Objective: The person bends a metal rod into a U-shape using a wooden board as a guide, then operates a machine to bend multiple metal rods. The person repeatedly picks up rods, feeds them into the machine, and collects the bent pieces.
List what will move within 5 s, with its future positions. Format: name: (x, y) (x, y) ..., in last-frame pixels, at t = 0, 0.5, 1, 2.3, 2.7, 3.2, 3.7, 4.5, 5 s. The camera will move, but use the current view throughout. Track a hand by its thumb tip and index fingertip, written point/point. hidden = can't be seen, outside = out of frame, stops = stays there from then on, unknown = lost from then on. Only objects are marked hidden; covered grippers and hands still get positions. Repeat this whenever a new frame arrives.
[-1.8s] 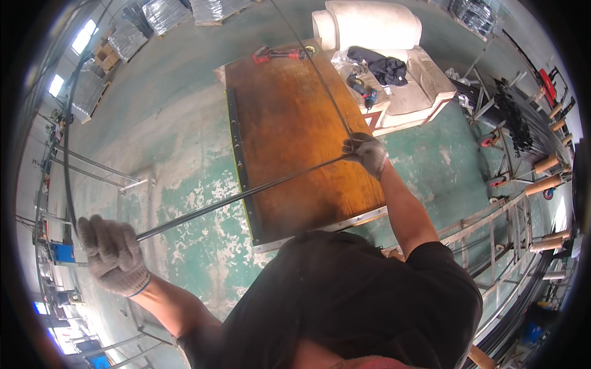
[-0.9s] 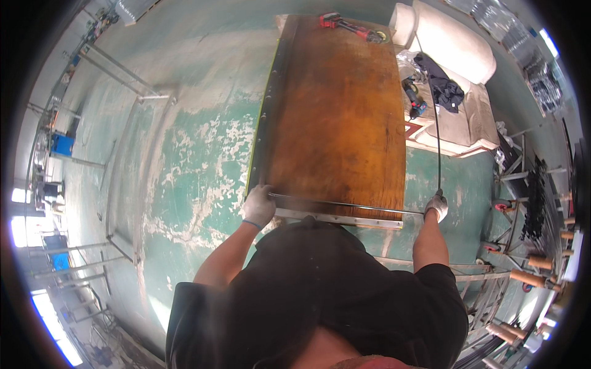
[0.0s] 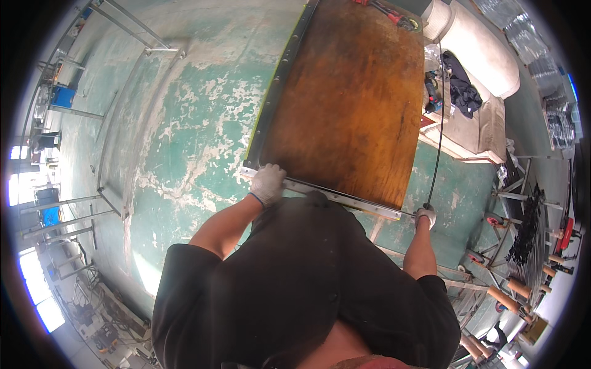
U-shaped metal rod: (346, 196) (354, 198) (349, 197) (344, 203) (340, 242) (306, 280) (275, 183) (255, 2) outside
left hand: (283, 185)/(280, 178) (281, 184)/(282, 178) (281, 189)/(281, 179) (279, 181)/(278, 173) (259, 98)/(253, 93) (262, 76)/(269, 73) (209, 58)/(212, 58) outside outside
right hand: (420, 210)/(422, 204) (422, 208)/(428, 205) (425, 192)/(425, 197) (439, 197)/(434, 210) (448, 279)/(439, 288) (387, 356)/(380, 350) (419, 300)/(407, 291) (389, 18)/(391, 21) outside

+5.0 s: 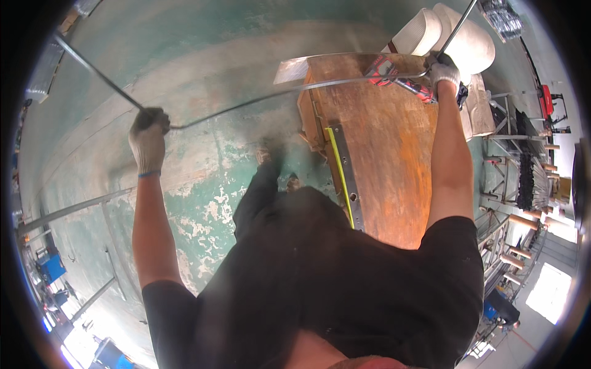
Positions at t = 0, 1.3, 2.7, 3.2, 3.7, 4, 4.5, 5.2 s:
U-shaped metal rod: (300, 88) (337, 63) (344, 62) (342, 62) (340, 62) (337, 64) (341, 65) (341, 67)
left hand: (161, 114)/(162, 110) (252, 54)/(250, 56) (251, 55)/(250, 56) (254, 55)/(252, 56) (254, 55)/(252, 56) (255, 56)/(254, 57) (265, 51)/(263, 53) (264, 52)/(262, 54)
right hand: (428, 55)/(428, 52) (408, 45)/(410, 46) (408, 44)/(412, 44) (408, 45)/(412, 43) (409, 45)/(412, 43) (410, 44)/(413, 44) (415, 46)/(420, 46) (416, 46)/(421, 46)

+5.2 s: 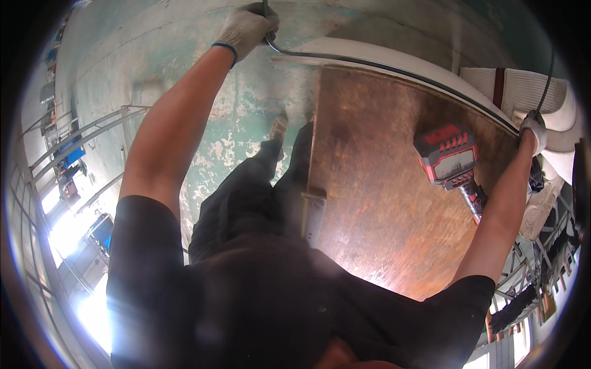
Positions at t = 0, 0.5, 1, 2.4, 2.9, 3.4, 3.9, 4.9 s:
U-shaped metal rod: (411, 76) (414, 86) (419, 96) (422, 81) (416, 78) (411, 78) (423, 89) (248, 317)
left hand: (276, 18)/(275, 19) (275, 27)/(276, 25) (286, 29)/(286, 27) (261, 22)/(264, 20) (265, 21)/(266, 22) (267, 21)/(269, 22) (255, 21)/(256, 24) (121, 138)/(138, 138)
right hand: (531, 108)/(535, 111) (540, 124)/(539, 125) (539, 127)/(539, 129) (527, 109)/(528, 106) (527, 108)/(529, 108) (527, 109)/(529, 109) (539, 125)/(537, 125) (318, 352)/(321, 350)

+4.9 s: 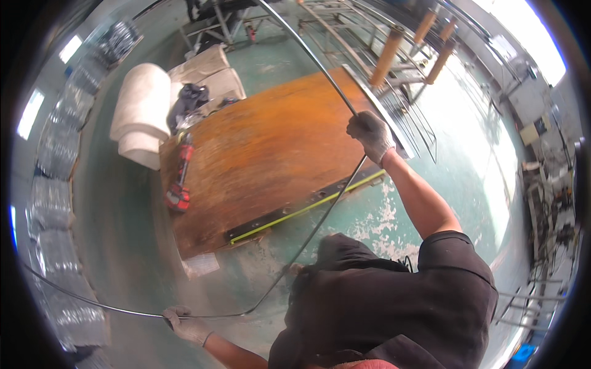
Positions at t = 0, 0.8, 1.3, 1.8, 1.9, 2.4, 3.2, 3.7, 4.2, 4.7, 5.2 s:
U-shaped metal rod: (309, 240) (488, 168) (488, 157) (481, 169) (484, 174) (475, 194) (458, 183) (479, 189) (484, 190) (512, 190) (519, 179)
U-shaped metal rod: (428, 127) (428, 127) (428, 127) (428, 127) (428, 127) (428, 127) (439, 141) (450, 137) (475, 156) (503, 177) (502, 172)
left hand: (165, 310)/(177, 313) (409, 90)/(410, 108) (512, 126)/(514, 130) (425, 127)/(425, 129) (416, 127)/(416, 129) (392, 113)/(390, 120) (393, 112)/(393, 115) (412, 98)/(412, 100) (452, 91)/(451, 91) (490, 96)/(490, 98) (518, 132)/(519, 135)
right hand: (351, 124)/(351, 122) (517, 119)/(517, 119) (491, 148)/(485, 147) (505, 167)/(501, 165) (505, 168)/(501, 168) (506, 189)/(501, 191) (502, 184)/(498, 187) (499, 177)/(497, 181) (505, 184)/(502, 188) (523, 179)/(521, 183) (524, 161)/(522, 164)

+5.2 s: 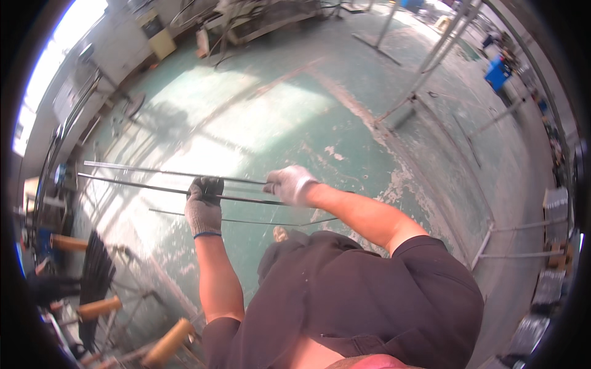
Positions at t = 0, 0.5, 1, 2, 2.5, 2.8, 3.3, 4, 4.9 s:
U-shaped metal rod: (323, 220) (358, 158) (381, 117) (395, 39) (408, 18) (422, 11) outside (432, 13) outside
U-shaped metal rod: (282, 205) (317, 165) (374, 115) (393, 38) (407, 22) (422, 15) (435, 3) (433, 19) outside
left hand: (194, 184)/(199, 179) (242, 102)/(250, 106) (290, 29)/(298, 32) outside outside outside outside outside (368, 5)/(367, 7)
right hand: (268, 187)/(273, 184) (305, 126)/(306, 129) (340, 68)/(339, 68) (406, 31)/(411, 29) (415, 7)/(416, 6) outside outside outside (415, 2)/(417, 2)

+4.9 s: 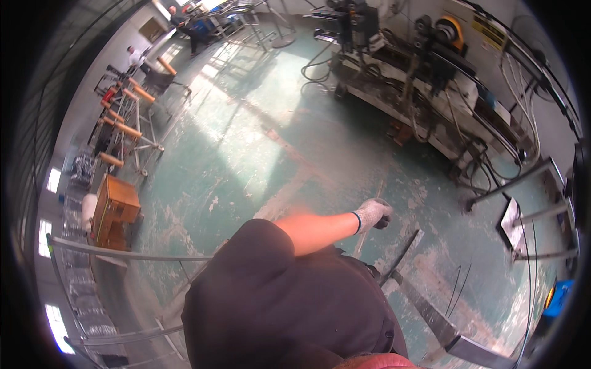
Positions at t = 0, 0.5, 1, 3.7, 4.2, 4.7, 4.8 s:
left hand: (387, 209)/(386, 209) (278, 187)/(280, 189) (242, 161)/(245, 163) (241, 92)/(243, 94) (320, 103)/(322, 106) (429, 136)/(432, 139) (456, 142)/(458, 144)
right hand: (495, 340)/(498, 344) (386, 247)/(389, 249) (354, 185)/(356, 188) (146, 58)/(145, 51) (232, 150)/(233, 153) (394, 227)/(395, 232) (428, 242)/(428, 247)

